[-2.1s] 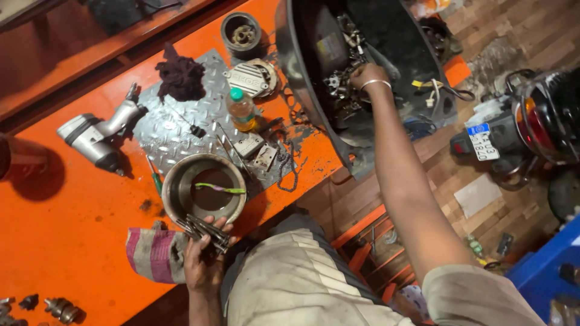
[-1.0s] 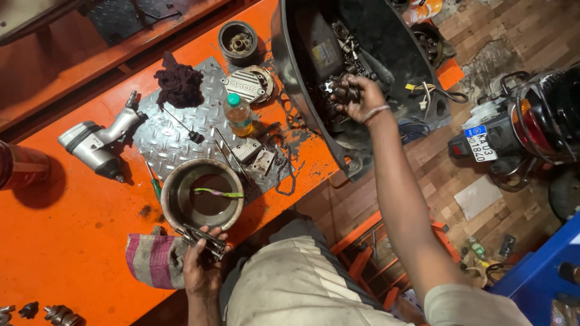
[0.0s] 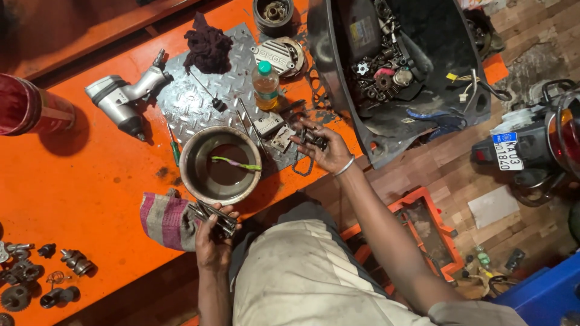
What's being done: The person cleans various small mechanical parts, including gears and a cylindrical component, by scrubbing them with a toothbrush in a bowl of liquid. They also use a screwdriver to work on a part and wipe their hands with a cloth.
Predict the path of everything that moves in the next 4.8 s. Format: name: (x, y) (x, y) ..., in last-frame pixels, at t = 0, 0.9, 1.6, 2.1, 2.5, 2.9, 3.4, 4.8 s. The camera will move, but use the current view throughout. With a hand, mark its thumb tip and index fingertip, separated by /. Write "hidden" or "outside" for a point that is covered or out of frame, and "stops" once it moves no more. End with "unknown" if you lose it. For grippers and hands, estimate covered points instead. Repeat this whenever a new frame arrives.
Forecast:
bunch of long metal bolts: (214, 217) (219, 210) (223, 213) (224, 212) (224, 222) (220, 230) (207, 207) (229, 179)
green toothbrush: (236, 163) (236, 163) (236, 163) (236, 163) (236, 163) (236, 163) (236, 163) (234, 175)
small dark cylindrical metal part: (313, 139) (309, 142) (291, 152) (290, 151) (307, 150) stops
left hand: (213, 217)/(218, 205) (219, 210)/(224, 199) (221, 211)/(226, 202) (222, 210)/(228, 201) (220, 210)/(224, 214) (212, 217)/(218, 219) (209, 202)/(214, 196) (236, 180)/(222, 166)
right hand: (318, 129)/(301, 120) (314, 135)/(300, 117) (290, 156)/(285, 146) (285, 155)/(284, 137) (367, 64)/(366, 56) (361, 68)/(358, 64) (391, 74)/(397, 70) (270, 183)/(259, 171)

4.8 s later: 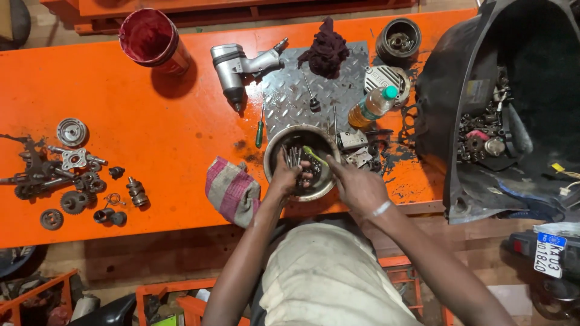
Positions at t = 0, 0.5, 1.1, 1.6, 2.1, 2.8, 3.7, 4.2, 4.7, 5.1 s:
green toothbrush: (319, 159) (313, 158) (305, 172) (318, 150) (313, 160) (322, 171) (322, 171) (307, 175) (325, 150) (314, 164)
left hand: (301, 165)/(290, 147) (306, 164)/(303, 146) (303, 164)/(301, 154) (303, 167)/(299, 154) (302, 166)/(299, 153) (287, 154)/(293, 154) (296, 147)/(300, 152) (290, 141)/(302, 152) (293, 148)/(303, 152) (289, 148)/(293, 150)
right hand: (337, 180)/(330, 164) (325, 183)/(320, 161) (324, 191)/(317, 169) (323, 170)/(320, 155) (326, 187)/(318, 165) (334, 191)/(329, 177) (331, 175)/(327, 166) (329, 202)/(321, 177) (334, 179)/(328, 158) (326, 178)/(324, 172)

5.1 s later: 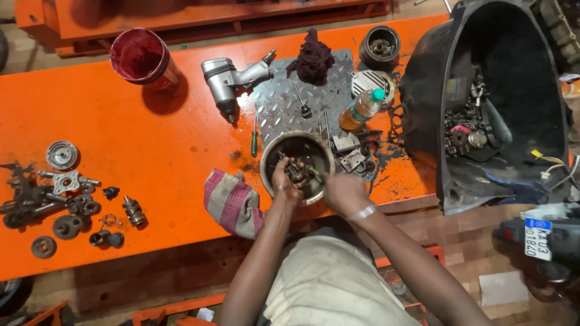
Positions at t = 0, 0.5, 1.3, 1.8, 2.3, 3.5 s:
left hand: (289, 160)/(293, 161) (308, 156)/(307, 156) (296, 154)/(299, 155) (299, 158)/(305, 160) (297, 154)/(304, 157) (300, 154)/(305, 158)
right hand: (328, 187)/(325, 180) (323, 213)/(324, 184) (325, 205)/(322, 186) (315, 208)/(315, 182) (331, 193)/(328, 183) (323, 181)/(321, 173)

